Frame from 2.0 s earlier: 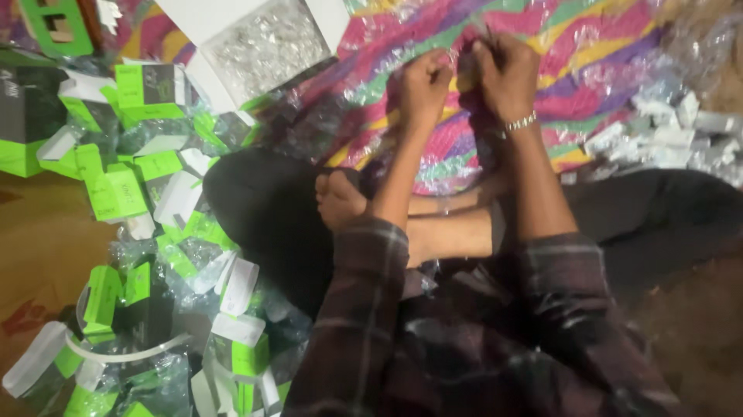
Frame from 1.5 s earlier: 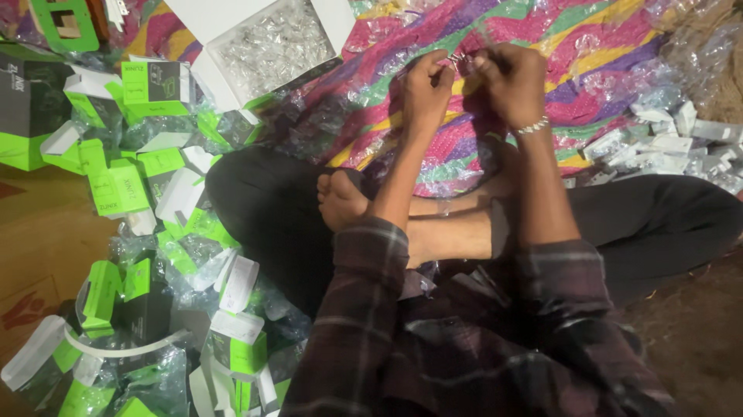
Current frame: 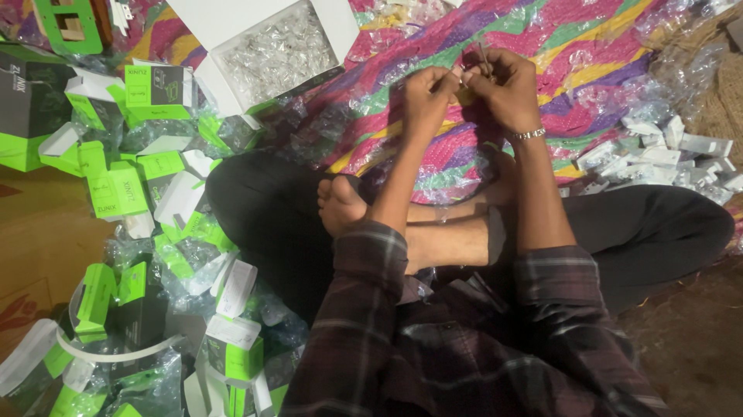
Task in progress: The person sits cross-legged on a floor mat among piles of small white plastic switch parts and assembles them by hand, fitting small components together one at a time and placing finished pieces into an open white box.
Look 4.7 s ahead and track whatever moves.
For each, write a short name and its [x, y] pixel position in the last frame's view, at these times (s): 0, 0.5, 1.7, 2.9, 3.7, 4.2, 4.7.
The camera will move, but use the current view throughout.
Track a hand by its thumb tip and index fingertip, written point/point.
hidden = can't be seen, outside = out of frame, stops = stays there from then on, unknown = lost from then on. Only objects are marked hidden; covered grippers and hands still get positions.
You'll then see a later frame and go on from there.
thin metal hand tool: [483, 58] hidden [485, 44] [466, 82] [501, 70] [483, 78] hidden
small clear screw packet: hidden hidden hidden [390, 55] [477, 90] [453, 82] [466, 88]
left hand: [467, 57]/[467, 64] [453, 61]/[454, 55] [284, 33]/[284, 21] [400, 50]/[396, 39] [484, 84]/[487, 72] [460, 67]/[464, 68] [464, 86]/[470, 80]
right hand: [460, 68]/[464, 55] [466, 61]/[464, 57] [460, 47]/[459, 47] [456, 100]/[455, 87] [479, 70]/[480, 82] [479, 79]/[479, 69] [475, 85]/[473, 81]

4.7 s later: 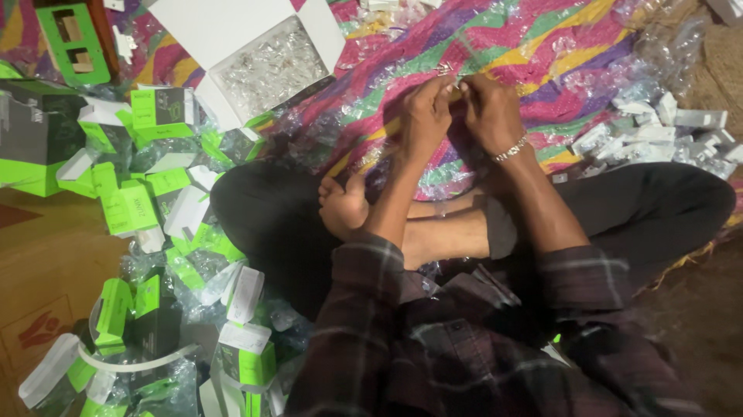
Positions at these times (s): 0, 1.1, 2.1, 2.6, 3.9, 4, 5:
thin metal hand tool: hidden [485, 72] [463, 80] [466, 65] hidden hidden [471, 54]
small clear screw packet: [454, 85] [459, 85] [441, 72] [451, 80] [445, 72] stops
left hand: [452, 83]/[457, 77] [469, 94]/[469, 90] [449, 60]/[447, 44] [459, 68]/[458, 64] [443, 73]/[438, 61] [449, 72]/[446, 55] [456, 70]/[458, 66]
right hand: [462, 81]/[460, 77] [461, 53]/[452, 68] [451, 80]/[451, 66] [451, 76]/[454, 75] [445, 68]/[453, 57] [445, 62]/[449, 56] [442, 63]/[440, 62]

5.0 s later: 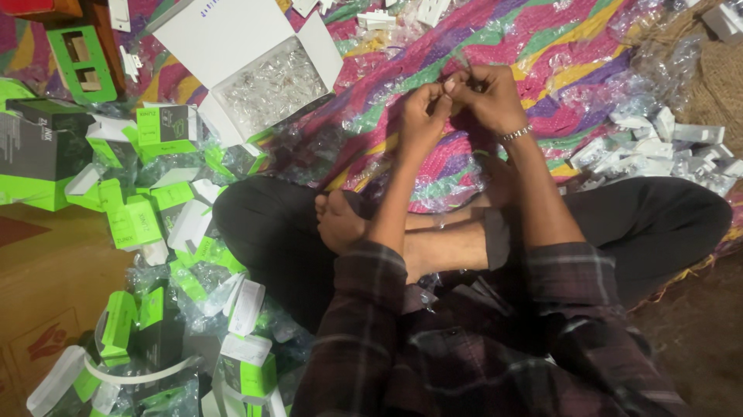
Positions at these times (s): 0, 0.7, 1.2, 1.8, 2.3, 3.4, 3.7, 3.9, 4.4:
thin metal hand tool: [469, 70] [468, 66] [529, 41] [480, 64] [478, 64] [472, 66] [529, 39] hidden hidden
left hand: [455, 85]/[457, 80] [451, 75]/[456, 74] [485, 125]/[475, 131] [450, 86]/[445, 88] [440, 71]/[442, 65] [454, 76]/[459, 75] [454, 73]/[457, 90] [446, 68]/[450, 84] [447, 86]/[448, 57]
right hand: [441, 79]/[439, 77] [441, 69]/[439, 74] [502, 31]/[494, 44] [449, 69]/[463, 80] [448, 79]/[456, 84] [450, 60]/[449, 67] [511, 31]/[513, 42] [526, 41]/[540, 25] [447, 95]/[448, 88]

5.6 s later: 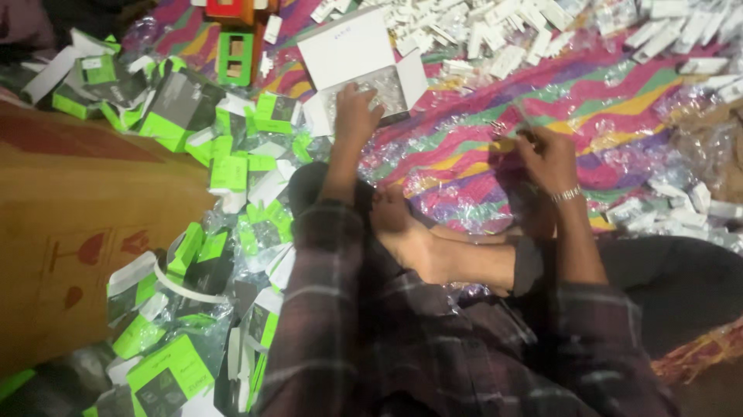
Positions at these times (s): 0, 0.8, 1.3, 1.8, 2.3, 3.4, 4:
thin metal hand tool: [525, 134] [533, 146] [538, 154] [512, 158] hidden [538, 148] [576, 135]
small clear screw packet: hidden [407, 87] [515, 157] [504, 154] hidden [515, 154] [499, 134]
left hand: [387, 99]/[378, 81] [414, 86]/[416, 83] [519, 155]/[527, 154] [507, 137]/[512, 135] [511, 159]/[520, 156] [517, 158]/[521, 153] [512, 139]/[508, 117]
right hand: [516, 133]/[521, 124] [498, 154]/[502, 146] [515, 146]/[515, 153] [515, 157]/[517, 148] [522, 149]/[520, 147] [510, 142]/[501, 140] [557, 113]/[548, 124]

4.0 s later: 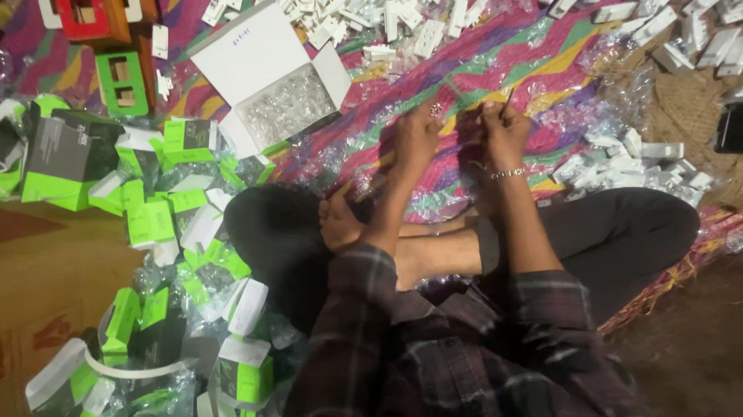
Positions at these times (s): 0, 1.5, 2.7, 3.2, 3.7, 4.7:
thin metal hand tool: [507, 102] hidden [466, 115] [466, 121] [475, 109] hidden
small clear screw packet: hidden hidden [433, 120] [437, 124] [438, 123] [447, 139]
left hand: [447, 115]/[439, 93] [383, 188]/[367, 180] [438, 107]/[436, 110] [438, 117]/[441, 111] [442, 112]/[447, 111] [445, 142]/[446, 137]
right hand: [485, 82]/[478, 95] [480, 102]/[480, 92] [434, 126]/[434, 113] [440, 115]/[437, 117] [454, 103]/[448, 109] [491, 89]/[480, 89]

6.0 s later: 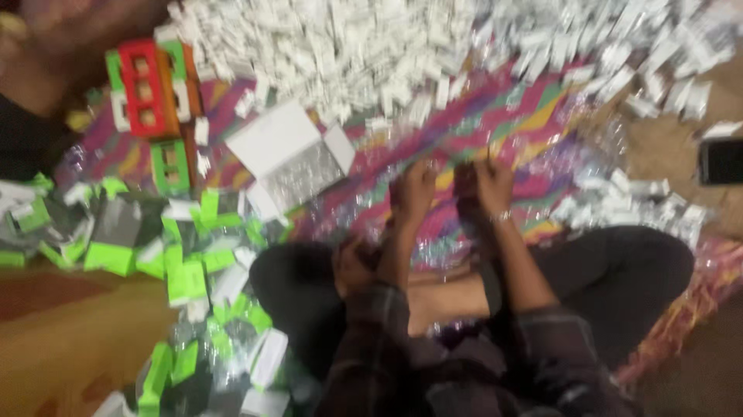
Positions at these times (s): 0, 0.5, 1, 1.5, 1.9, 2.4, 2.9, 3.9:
thin metal hand tool: [489, 155] [487, 153] [486, 159] [487, 158] [497, 154] [509, 149] [495, 155] [463, 169]
left hand: [436, 162]/[431, 160] [432, 162]/[431, 147] [432, 161]/[428, 145] [430, 168]/[430, 163] [362, 169]/[357, 156] [320, 163]/[319, 167] [435, 179]/[429, 184] [445, 171]/[450, 165]
right hand: [474, 147]/[472, 158] [473, 148]/[463, 161] [471, 148]/[462, 163] [473, 146]/[464, 161] [517, 131]/[553, 122] [497, 131]/[509, 119] [423, 178]/[429, 184] [438, 171]/[435, 172]

